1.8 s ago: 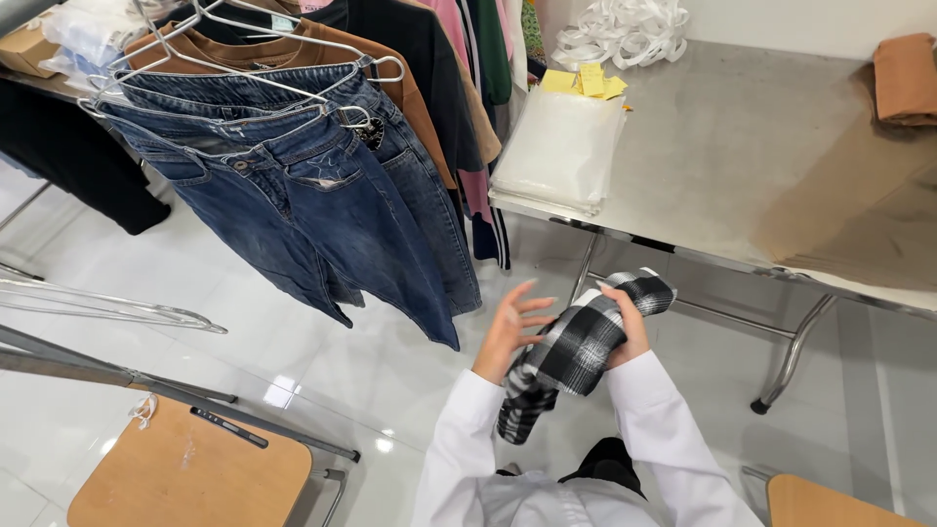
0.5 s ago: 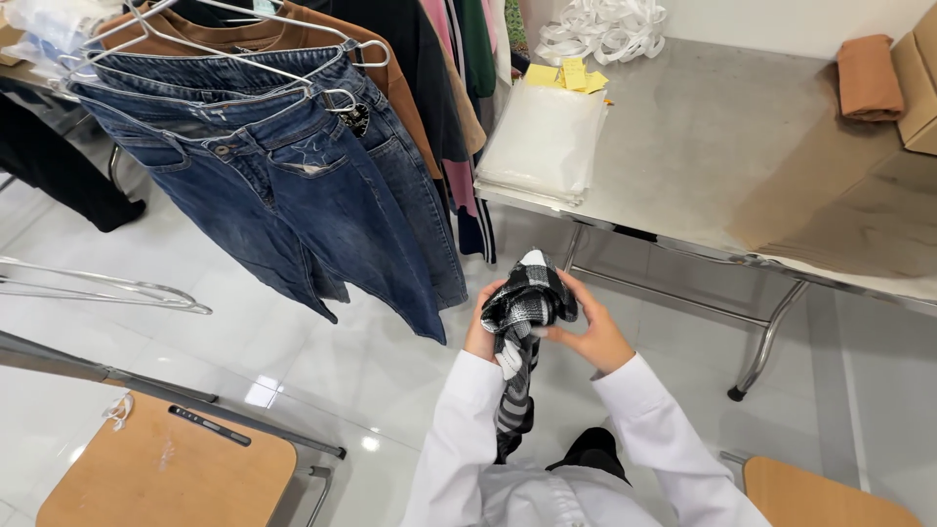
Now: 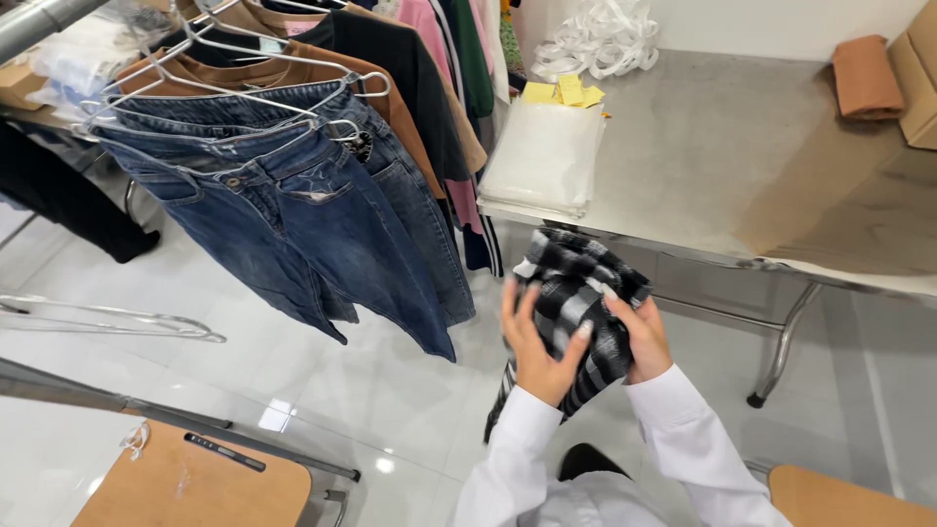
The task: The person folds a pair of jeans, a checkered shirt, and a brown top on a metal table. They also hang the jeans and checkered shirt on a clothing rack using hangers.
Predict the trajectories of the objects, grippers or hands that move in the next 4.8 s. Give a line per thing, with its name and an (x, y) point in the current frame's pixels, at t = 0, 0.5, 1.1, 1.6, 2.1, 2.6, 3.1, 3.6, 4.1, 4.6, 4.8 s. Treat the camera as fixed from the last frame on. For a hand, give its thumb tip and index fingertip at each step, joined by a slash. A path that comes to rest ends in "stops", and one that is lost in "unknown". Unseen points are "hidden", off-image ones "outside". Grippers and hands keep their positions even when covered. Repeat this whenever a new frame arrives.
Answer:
black and white checkered pants: (574, 315) (580, 336) (581, 357) (543, 371) (396, 387) (270, 378) (233, 383) (230, 394) (255, 395) (370, 407) (418, 427)
white wire hanger: (91, 319) (91, 319) (91, 319) (91, 319) (91, 319) (91, 319) (60, 295) (26, 291) (69, 266) (386, 299) (467, 305)
left hand: (590, 330)/(537, 286) (559, 312)/(561, 304) (468, 307)/(470, 320) (422, 328)/(413, 312) (305, 343)/(300, 335) (241, 330)/(244, 325) (212, 326)/(225, 317) (202, 325)/(221, 314) (225, 331)/(245, 322) (305, 339)/(334, 339) (418, 348)/(426, 358)
right hand: (606, 295)/(611, 276) (599, 289)/(588, 283) (702, 282)/(692, 288) (643, 292)/(639, 285) (479, 289)/(475, 293) (279, 262)/(282, 271) (218, 291)/(226, 280) (211, 271)/(217, 269) (254, 268)/(256, 269) (462, 374)/(471, 392) (487, 385)/(494, 401)

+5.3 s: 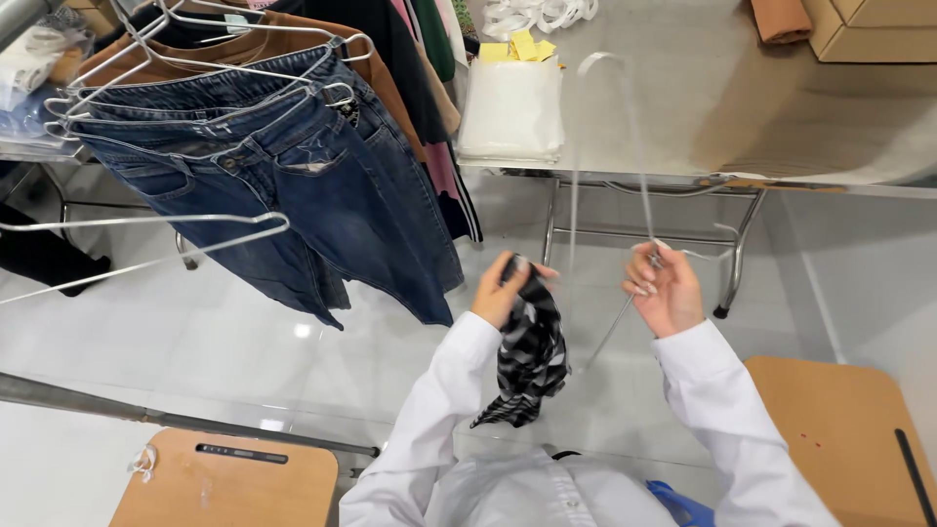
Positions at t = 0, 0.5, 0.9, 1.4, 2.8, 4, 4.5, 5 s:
black and white checkered pants: (530, 348) (562, 336) (554, 344) (551, 361) (595, 337) (599, 325) (544, 320) (438, 269)
white wire hanger: (615, 242) (696, 246) (708, 238) (657, 257) (642, 274) (621, 259) (525, 253) (388, 193)
left hand: (530, 263)/(535, 270) (549, 252)/(559, 244) (545, 259)/(555, 255) (530, 267)/(537, 255) (485, 268)/(498, 259) (535, 283)/(511, 287) (444, 282)/(437, 272) (393, 229)/(393, 216)
right hand: (662, 246)/(639, 248) (718, 266)/(703, 277) (726, 265)/(705, 276) (690, 272)/(671, 286) (661, 271)/(670, 294) (676, 277)/(665, 243) (608, 247)/(606, 244) (496, 183)/(501, 181)

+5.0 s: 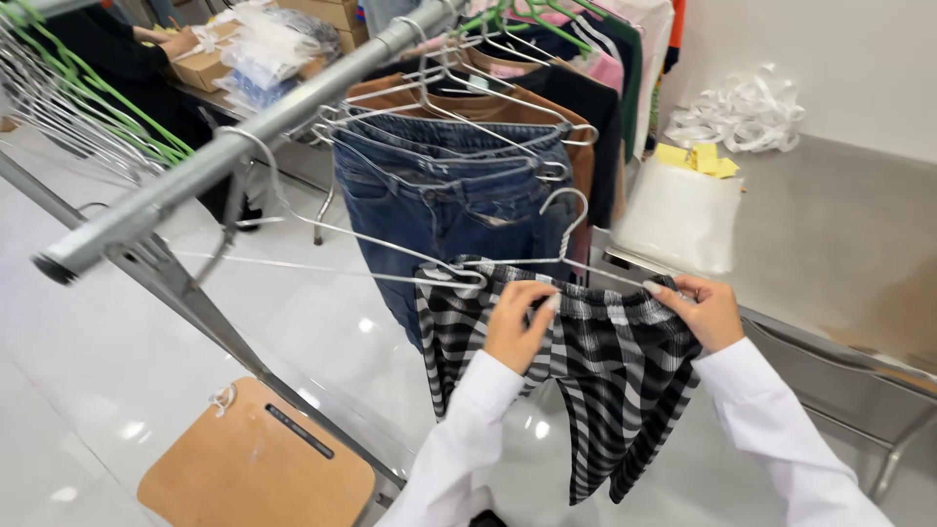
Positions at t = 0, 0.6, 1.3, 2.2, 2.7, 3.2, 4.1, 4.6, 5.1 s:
black and white checkered pants: (574, 354) (465, 247) (453, 247) (559, 357) stops
white wire hanger: (559, 268) (451, 139) (417, 132) (496, 145) stops
brown top: outside outside outside outside outside outside outside outside (877, 233)
left hand: (552, 303)/(556, 291) (484, 223)/(493, 207) (484, 229)/(505, 221) (692, 303)/(708, 311) (793, 279)/(801, 286) (863, 245)/(859, 247) (896, 204)/(899, 213) (870, 205)/(874, 217) (883, 216)/(859, 253)
right hand: (654, 288)/(658, 288) (536, 175)/(545, 176) (514, 182)/(519, 157) outside outside outside outside outside (915, 278)/(908, 277)

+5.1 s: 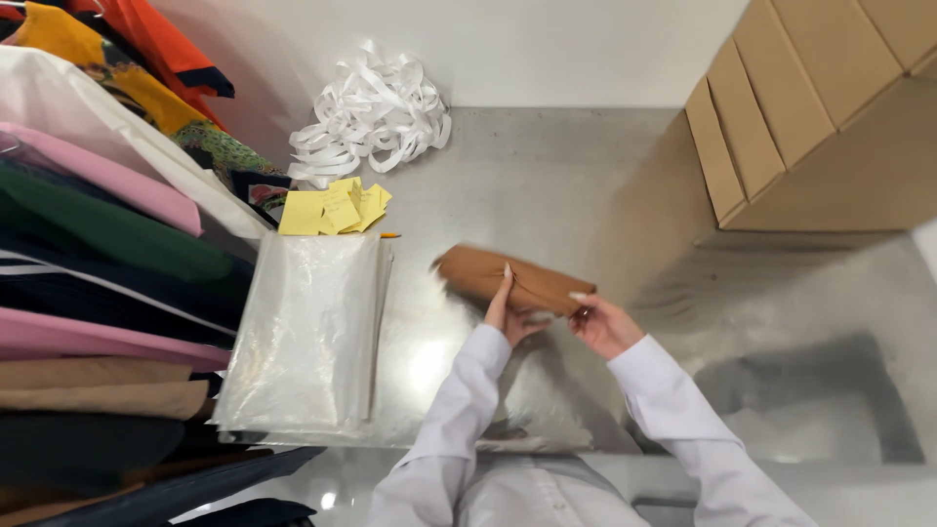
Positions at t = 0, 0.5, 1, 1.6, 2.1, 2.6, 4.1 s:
brown top: (515, 281) (466, 355) (462, 456) outside outside outside outside
left hand: (512, 262)/(525, 281) (520, 381)/(475, 339) (489, 461)/(476, 395) outside outside outside outside
right hand: (578, 297)/(573, 296) (448, 442)/(514, 358) (476, 461)/(486, 427) outside outside/(652, 523) outside outside

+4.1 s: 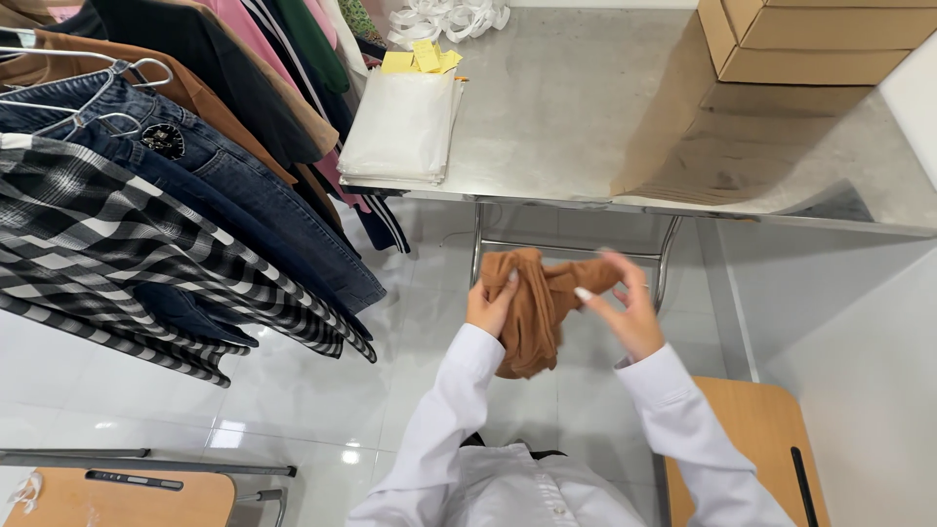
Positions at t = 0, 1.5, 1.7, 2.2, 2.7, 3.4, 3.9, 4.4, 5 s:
brown top: (536, 307) (550, 314) (545, 328) (524, 326) (510, 333) (331, 354) (239, 415) (175, 434) (124, 428)
left hand: (522, 279)/(514, 266) (530, 260)/(525, 266) (524, 267)/(520, 272) (531, 276)/(533, 285) (482, 288)/(475, 272) (217, 349)/(218, 348) (112, 409)/(105, 406) (22, 392)/(9, 397) (70, 344)/(70, 345)
right hand: (579, 297)/(603, 252) (596, 289)/(583, 291) (591, 290)/(574, 294) (538, 315)/(539, 312) (541, 277)/(537, 261) (439, 283)/(446, 277) (374, 292)/(369, 293) (301, 331)/(291, 316) (27, 345)/(51, 340)

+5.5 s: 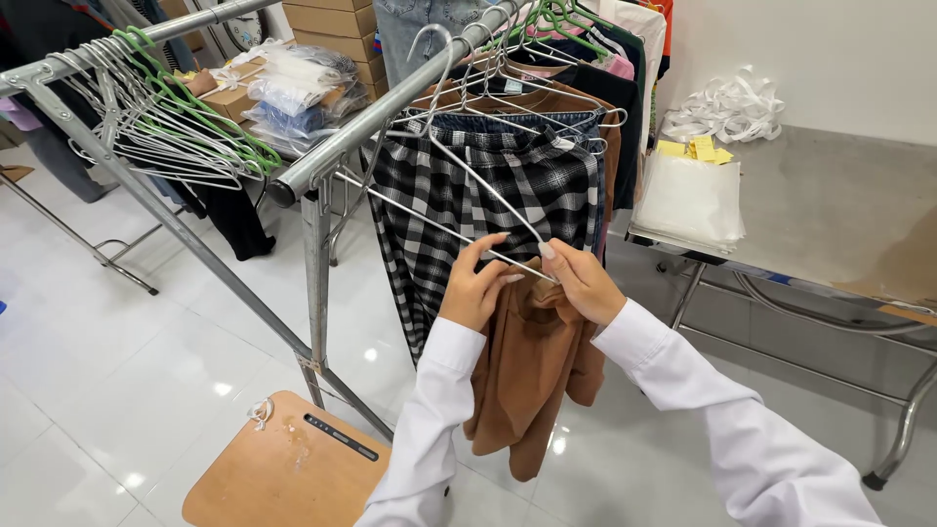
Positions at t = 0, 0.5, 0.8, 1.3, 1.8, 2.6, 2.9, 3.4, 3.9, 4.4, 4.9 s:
white wire hanger: (432, 183) (566, 185) (606, 235) (643, 297) (641, 326) (633, 352) (636, 350) (762, 322) (762, 318) (644, 360) (629, 366)
brown top: (530, 363) (561, 360) (604, 374) (620, 424) (617, 439) (615, 428) (601, 434) (613, 415) (619, 408) (597, 412) (586, 396)
left hand: (516, 269)/(507, 271) (440, 263)/(438, 268) (493, 265)/(498, 279) (609, 315)/(617, 333) (606, 331)/(609, 348) (624, 373)/(615, 394) (607, 363)/(596, 380) (530, 340)/(520, 346) (551, 336)/(543, 344) (576, 340)/(572, 345) (595, 350)/(585, 354)
right hand: (549, 247)/(554, 282) (709, 275)/(691, 307) (759, 324)/(741, 354) (704, 405)/(704, 427) (706, 370)/(660, 378) (665, 355)/(631, 374) (684, 349)/(656, 366) (815, 361)/(785, 369) (797, 358)/(760, 375) (674, 373)/(669, 401) (655, 365)/(650, 396)

